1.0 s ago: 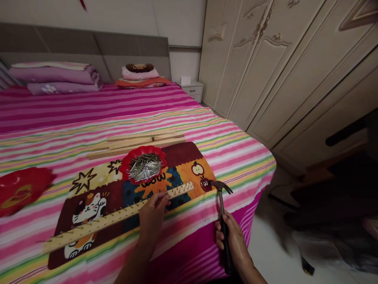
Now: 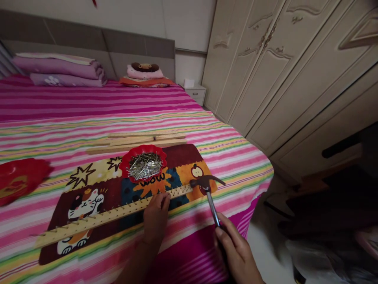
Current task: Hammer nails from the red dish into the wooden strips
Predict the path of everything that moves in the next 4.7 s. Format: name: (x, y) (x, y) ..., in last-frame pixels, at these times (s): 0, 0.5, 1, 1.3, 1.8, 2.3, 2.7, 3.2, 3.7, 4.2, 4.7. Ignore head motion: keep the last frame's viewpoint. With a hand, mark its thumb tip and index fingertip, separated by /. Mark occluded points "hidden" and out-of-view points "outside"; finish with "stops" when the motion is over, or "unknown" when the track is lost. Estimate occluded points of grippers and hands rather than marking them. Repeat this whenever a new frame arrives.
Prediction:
claw hammer with black handle: (218, 226) (197, 225) (209, 216) (214, 216) (214, 216) (214, 216) (214, 219) (215, 221) (215, 221) (210, 223) (193, 226)
small steel nail: hidden hidden hidden hidden hidden (140, 170) (150, 192) (158, 198) (160, 196) stops
left hand: (168, 196)/(170, 197) (167, 197)/(170, 200) (168, 198)/(170, 197) (154, 191)/(156, 192) (143, 174)/(144, 177) (143, 171)/(141, 174) (150, 193)/(150, 188) (160, 199)/(159, 198) (162, 198)/(163, 197) (162, 199)/(164, 199) (162, 200)/(165, 201)
right hand: (217, 228)/(212, 213) (196, 231)/(189, 210) (208, 218)/(205, 204) (214, 210)/(213, 206) (216, 211)/(212, 208) (216, 211)/(212, 209) (215, 212)/(212, 209) (215, 212)/(212, 211) (216, 212)/(212, 211) (209, 222)/(206, 210) (191, 233)/(184, 211)

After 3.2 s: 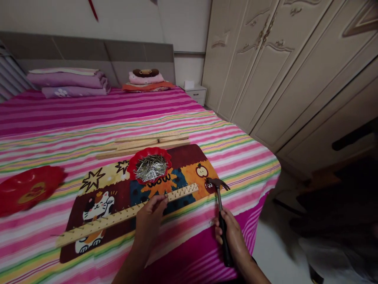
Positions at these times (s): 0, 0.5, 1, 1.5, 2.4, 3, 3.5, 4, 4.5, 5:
claw hammer with black handle: (222, 219) (222, 218) (218, 220) (201, 223) (224, 215) (223, 215) (224, 217) (224, 219) (225, 220) (196, 226)
small steel nail: hidden hidden hidden hidden hidden hidden (155, 180) (161, 198) (163, 199) (163, 201)
left hand: (167, 199)/(166, 198) (169, 197)/(170, 197) (169, 199)/(171, 199) (169, 200)/(172, 201) (151, 185)/(153, 185) (147, 173)/(148, 176) (157, 181)/(155, 182) (163, 199)/(163, 199) (164, 201)/(165, 201) (164, 203)/(166, 203)
right hand: (222, 209)/(219, 209) (222, 209)/(219, 209) (216, 219)/(212, 207) (199, 230)/(191, 209) (225, 210)/(222, 208) (225, 210)/(222, 208) (225, 210)/(222, 209) (224, 211)/(222, 209) (225, 212)/(222, 208) (197, 233)/(188, 213)

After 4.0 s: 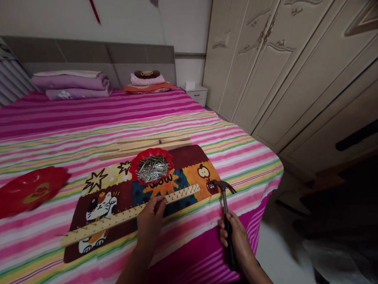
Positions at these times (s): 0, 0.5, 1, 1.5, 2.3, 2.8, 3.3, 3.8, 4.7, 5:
claw hammer with black handle: (227, 220) (227, 221) (199, 227) (197, 227) (222, 216) (222, 214) (222, 217) stops
small steel nail: hidden hidden hidden hidden hidden hidden (151, 191) (155, 205) (159, 202) (160, 202)
left hand: (165, 200)/(165, 199) (166, 202)/(167, 201) (166, 204)/(168, 204) (166, 203)/(169, 204) (155, 174)/(158, 173) (150, 173)/(152, 175) (150, 194)/(150, 191) (160, 206)/(157, 205) (160, 204)/(160, 203) (161, 205)/(161, 205)
right hand: (227, 212)/(224, 209) (227, 213)/(224, 209) (199, 234)/(190, 214) (198, 234)/(189, 213) (223, 210)/(221, 208) stops

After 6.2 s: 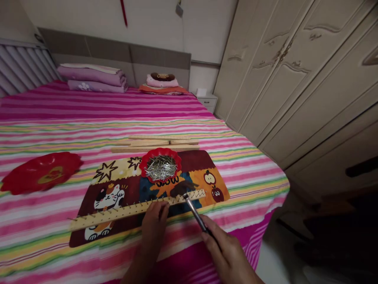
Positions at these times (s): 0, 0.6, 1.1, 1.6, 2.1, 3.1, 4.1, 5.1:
claw hammer with black handle: (205, 230) (227, 224) (226, 223) (227, 224) (227, 227) (227, 227) (192, 233) (228, 222)
small steel nail: hidden hidden hidden (162, 167) (158, 200) (161, 202) (160, 205) hidden
left hand: (167, 205)/(168, 205) (158, 177)/(158, 177) (162, 172)/(162, 175) (162, 167)/(161, 171) (161, 201)/(157, 200) (162, 205)/(161, 203) (161, 207)/(163, 207) (154, 191)/(155, 189)
right hand: (205, 235)/(198, 214) (229, 219)/(224, 215) (229, 219)/(225, 216) (229, 219)/(225, 216) (228, 218)/(225, 218) (228, 219)/(224, 218) (192, 241)/(182, 219) (230, 215)/(226, 213)

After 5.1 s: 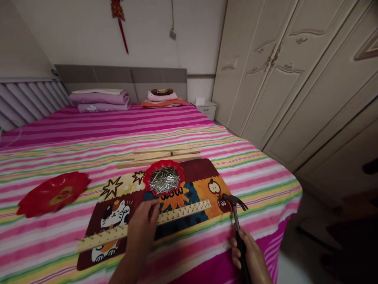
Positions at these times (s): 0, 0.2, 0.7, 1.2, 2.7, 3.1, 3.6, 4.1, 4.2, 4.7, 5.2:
claw hammer with black handle: (238, 234) (238, 235) (238, 234) (238, 236) (238, 241) (194, 250) (192, 251) (240, 234) (240, 236) (238, 237) (239, 239)
small steel nail: hidden hidden hidden (159, 191) (161, 219) (161, 220) (161, 221) hidden hidden hidden hidden
left hand: (158, 205)/(159, 203) (159, 188)/(161, 189) (160, 181)/(161, 186) (162, 193)/(160, 191) (162, 223)/(163, 221) (162, 223)/(165, 223) (162, 223)/(165, 223) (155, 222)/(157, 219) (152, 211)/(153, 208) (160, 188)/(161, 190) (155, 185)/(154, 186)
right hand: (238, 227)/(235, 225) (238, 229)/(234, 226) (240, 229)/(235, 225) (238, 229)/(234, 228) (236, 241)/(233, 228) (194, 257)/(183, 232) (193, 261)/(183, 234) (237, 227)/(237, 221) (238, 229)/(237, 225) (239, 231)/(235, 229) (237, 231)/(236, 230)

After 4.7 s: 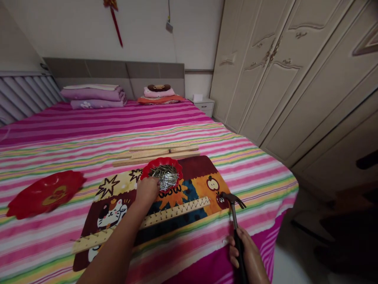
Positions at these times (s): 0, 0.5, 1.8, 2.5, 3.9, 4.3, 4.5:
claw hammer with black handle: (236, 233) (238, 235) (239, 236) (185, 244) (235, 233) (235, 233) (236, 236)
small steel nail: hidden (152, 180) (156, 219) (155, 221) hidden hidden hidden
small steel nail: hidden hidden hidden hidden hidden (159, 179) (149, 195)
left hand: (158, 186)/(159, 188) (152, 183)/(151, 185) (156, 221)/(157, 221) (155, 223)/(157, 223) (166, 182)/(167, 185) (158, 181)/(158, 183) (149, 199)/(147, 196)
right hand: (237, 227)/(234, 225) (236, 227)/(234, 226) (236, 233)/(234, 223) (186, 252)/(176, 229) (237, 228)/(234, 226) stops

